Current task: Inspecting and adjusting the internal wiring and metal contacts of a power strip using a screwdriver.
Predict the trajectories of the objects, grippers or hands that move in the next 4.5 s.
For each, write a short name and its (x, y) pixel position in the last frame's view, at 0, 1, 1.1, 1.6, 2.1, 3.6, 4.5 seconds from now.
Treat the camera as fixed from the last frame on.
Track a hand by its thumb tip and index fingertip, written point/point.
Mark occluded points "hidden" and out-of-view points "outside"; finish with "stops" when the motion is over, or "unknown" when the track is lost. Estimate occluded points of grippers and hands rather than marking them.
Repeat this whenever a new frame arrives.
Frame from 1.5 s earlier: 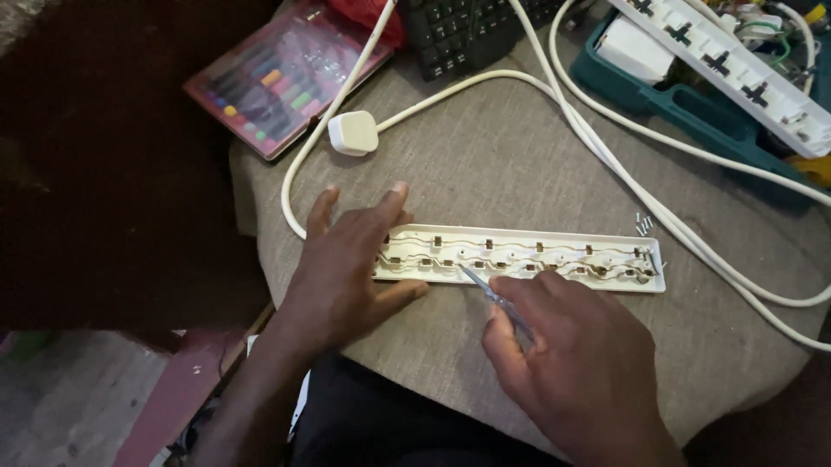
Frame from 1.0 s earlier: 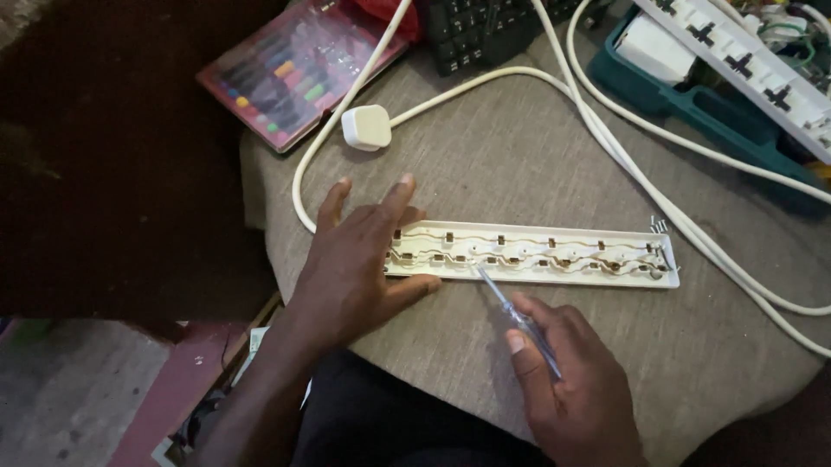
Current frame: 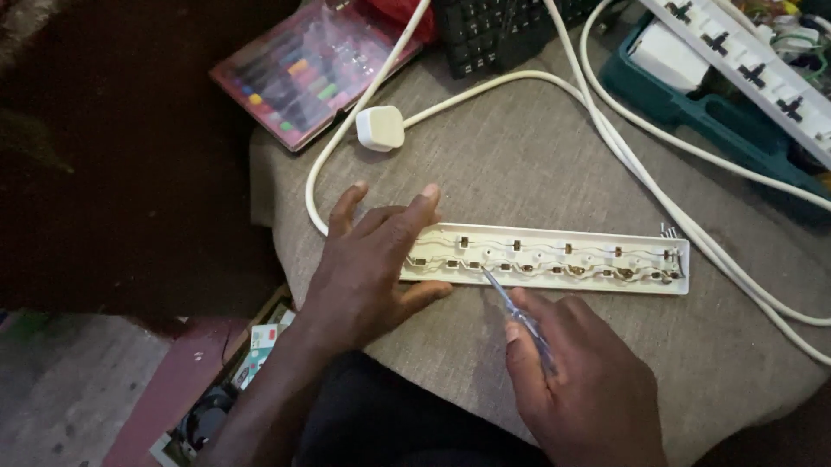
clear-handled tester screwdriver: (521, 319) (519, 329) (522, 338) (475, 313) (477, 300) (467, 310) (456, 326)
right hand: (514, 334)/(512, 291) (516, 352)/(522, 310) (517, 354)/(523, 316) (475, 325)/(468, 289) (473, 310)/(466, 280) (458, 317)/(451, 285) (448, 331)/(449, 291)

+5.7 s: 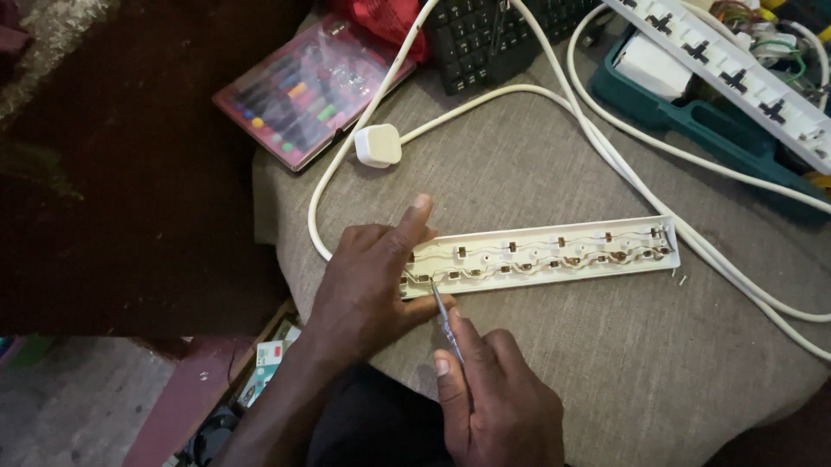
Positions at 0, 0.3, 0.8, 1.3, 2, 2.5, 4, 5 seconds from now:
open white power strip base with metal contacts: (534, 254) (534, 258) (533, 259) (523, 255) (514, 260) (515, 261) (528, 261) (533, 259)
clear-handled tester screwdriver: (451, 336) (451, 336) (477, 336) (477, 328) (438, 308) (424, 311) (478, 293) (478, 287)
left hand: (448, 304)/(425, 198) (449, 308)/(426, 200) (434, 314)/(402, 205) (405, 303)/(377, 239) (403, 305)/(376, 255) (402, 304)/(377, 267) (384, 264)/(397, 250) (387, 257)/(400, 249)
right hand: (442, 356)/(455, 316) (444, 355)/(453, 314) (463, 339)/(468, 317) (465, 338)/(474, 319) (431, 326)/(437, 288) (415, 334)/(419, 288) (491, 295)/(482, 281) (489, 282)/(479, 278)

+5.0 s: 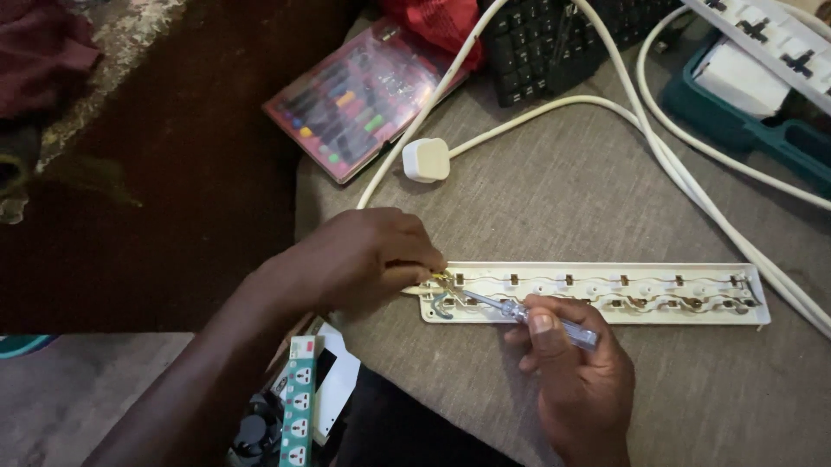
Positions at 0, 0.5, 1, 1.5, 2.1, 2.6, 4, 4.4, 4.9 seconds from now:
clear-handled tester screwdriver: (526, 315) (523, 312) (524, 311) (525, 313) (524, 302) (530, 305) (523, 315) (530, 316) (557, 336)
left hand: (431, 279)/(445, 269) (431, 278)/(441, 272) (436, 272)/(445, 267) (442, 259)/(444, 265) (434, 272)/(447, 263) (436, 271)/(444, 265) (439, 266)/(449, 265) stops
right hand: (539, 312)/(527, 306) (539, 309)/(524, 304) (537, 310)/(523, 303) (532, 312)/(520, 303) (545, 291)/(525, 293) (551, 295)/(531, 297) (540, 319)/(523, 309) (552, 312)/(535, 308) (568, 342)/(563, 322)

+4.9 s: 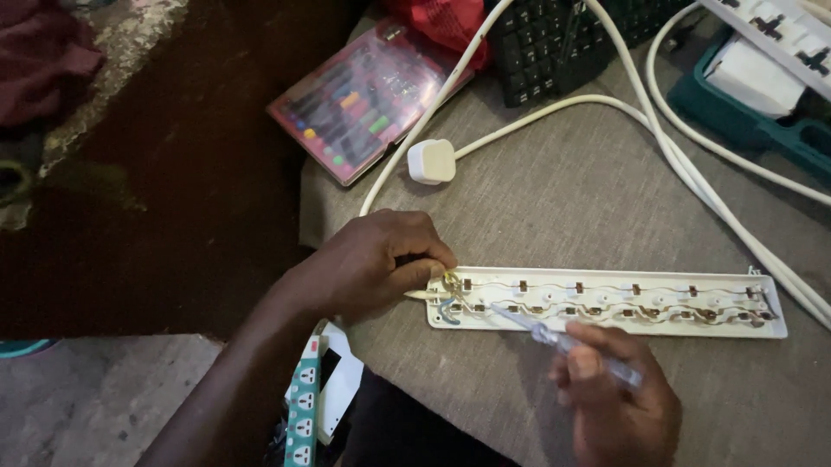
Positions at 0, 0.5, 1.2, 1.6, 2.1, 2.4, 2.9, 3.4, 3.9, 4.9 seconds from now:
open white power strip base with metal contacts: (605, 302) (607, 307) (616, 317) (611, 306) (610, 309) (610, 309) (614, 309) (614, 301) (617, 301) (625, 313)
clear-handled tester screwdriver: (565, 344) (573, 372) (554, 394) (548, 384) (552, 372) (561, 385) (551, 404) (521, 393) (529, 402) (605, 400)
left hand: (441, 270)/(454, 272) (452, 350)/(455, 263) (455, 352)/(448, 286) (455, 342)/(449, 274) (457, 346)/(451, 278) (459, 349)/(451, 282) (472, 358)/(456, 294) (479, 355)/(454, 292) (482, 350)/(457, 295) (492, 375)/(474, 292)
right hand: (576, 350)/(571, 329) (574, 383)/(581, 358) (548, 409)/(554, 380) (542, 398)/(540, 375) (547, 375)/(537, 344) (559, 388)/(543, 363) (547, 398)/(541, 367) (526, 401)/(527, 368) (531, 429)/(528, 374) (622, 416)/(601, 376)

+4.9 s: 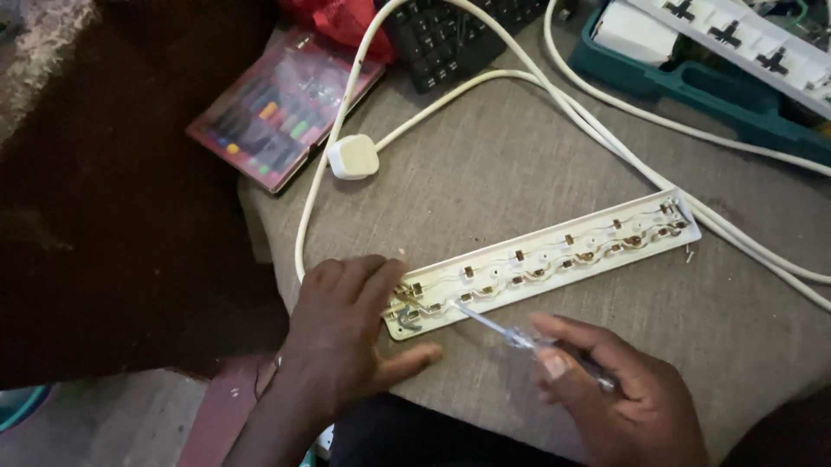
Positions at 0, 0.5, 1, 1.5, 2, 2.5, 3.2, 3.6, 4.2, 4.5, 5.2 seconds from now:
open white power strip base with metal contacts: (543, 262) (557, 261) (558, 262) (544, 267) (538, 277) (534, 277) (532, 298) (527, 283) (534, 288) (535, 286) (528, 280)
clear-handled tester screwdriver: (535, 345) (524, 356) (542, 322) (510, 268) (472, 275) (450, 287) (449, 268) (452, 251) (452, 250) stops
left hand: (436, 344)/(405, 269) (438, 337)/(419, 274) (436, 338)/(413, 277) (439, 345)/(414, 271) (438, 344)/(401, 314) (437, 342)/(406, 303) (424, 335)/(415, 270) (432, 316)/(411, 239) (429, 321)/(411, 291) (430, 322)/(408, 298) (431, 321)/(404, 303)
right hand: (549, 356)/(532, 325) (526, 373)/(519, 351) (550, 344)/(541, 301) (511, 289)/(503, 263) (474, 276)/(475, 275) (455, 287)/(466, 270) (435, 268)/(460, 257) (432, 262)/(459, 252) (431, 262)/(468, 249) (432, 268)/(462, 255) (428, 268)/(450, 257)

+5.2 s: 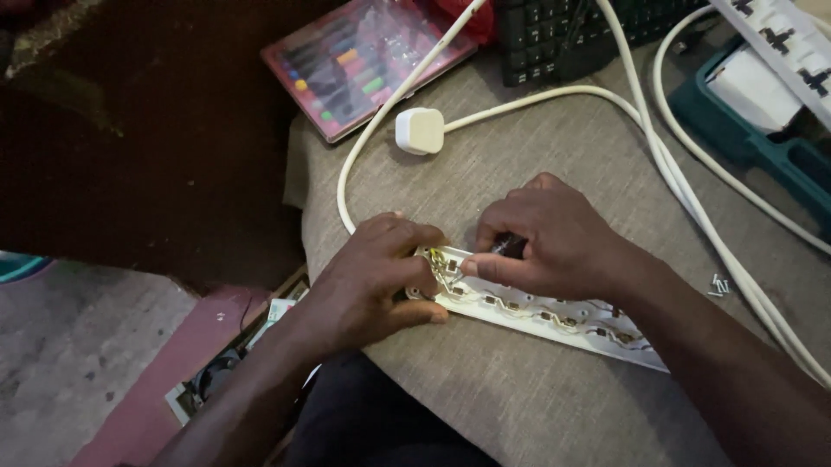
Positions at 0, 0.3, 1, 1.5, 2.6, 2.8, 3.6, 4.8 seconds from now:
open white power strip base with metal contacts: (566, 313) (568, 312) (582, 301) (574, 285) (577, 295) (564, 299) (596, 243) (575, 366)
clear-handled tester screwdriver: (496, 250) (496, 250) (565, 307) (501, 364) (601, 366) (799, 379) (738, 358) (719, 276)
left hand: (451, 321)/(430, 295) (447, 321)/(430, 293) (451, 314)/(419, 301) (452, 319)/(424, 285) (441, 354)/(447, 249) (436, 335)/(446, 254) (455, 279)/(462, 222) (432, 329)/(476, 256)
right hand: (464, 267)/(487, 262) (463, 267)/(488, 263) (550, 322)/(559, 298) (491, 378)/(495, 342) (584, 368)/(603, 354) (754, 368)/(772, 354) (716, 360)/(717, 368) (735, 293)/(706, 273)

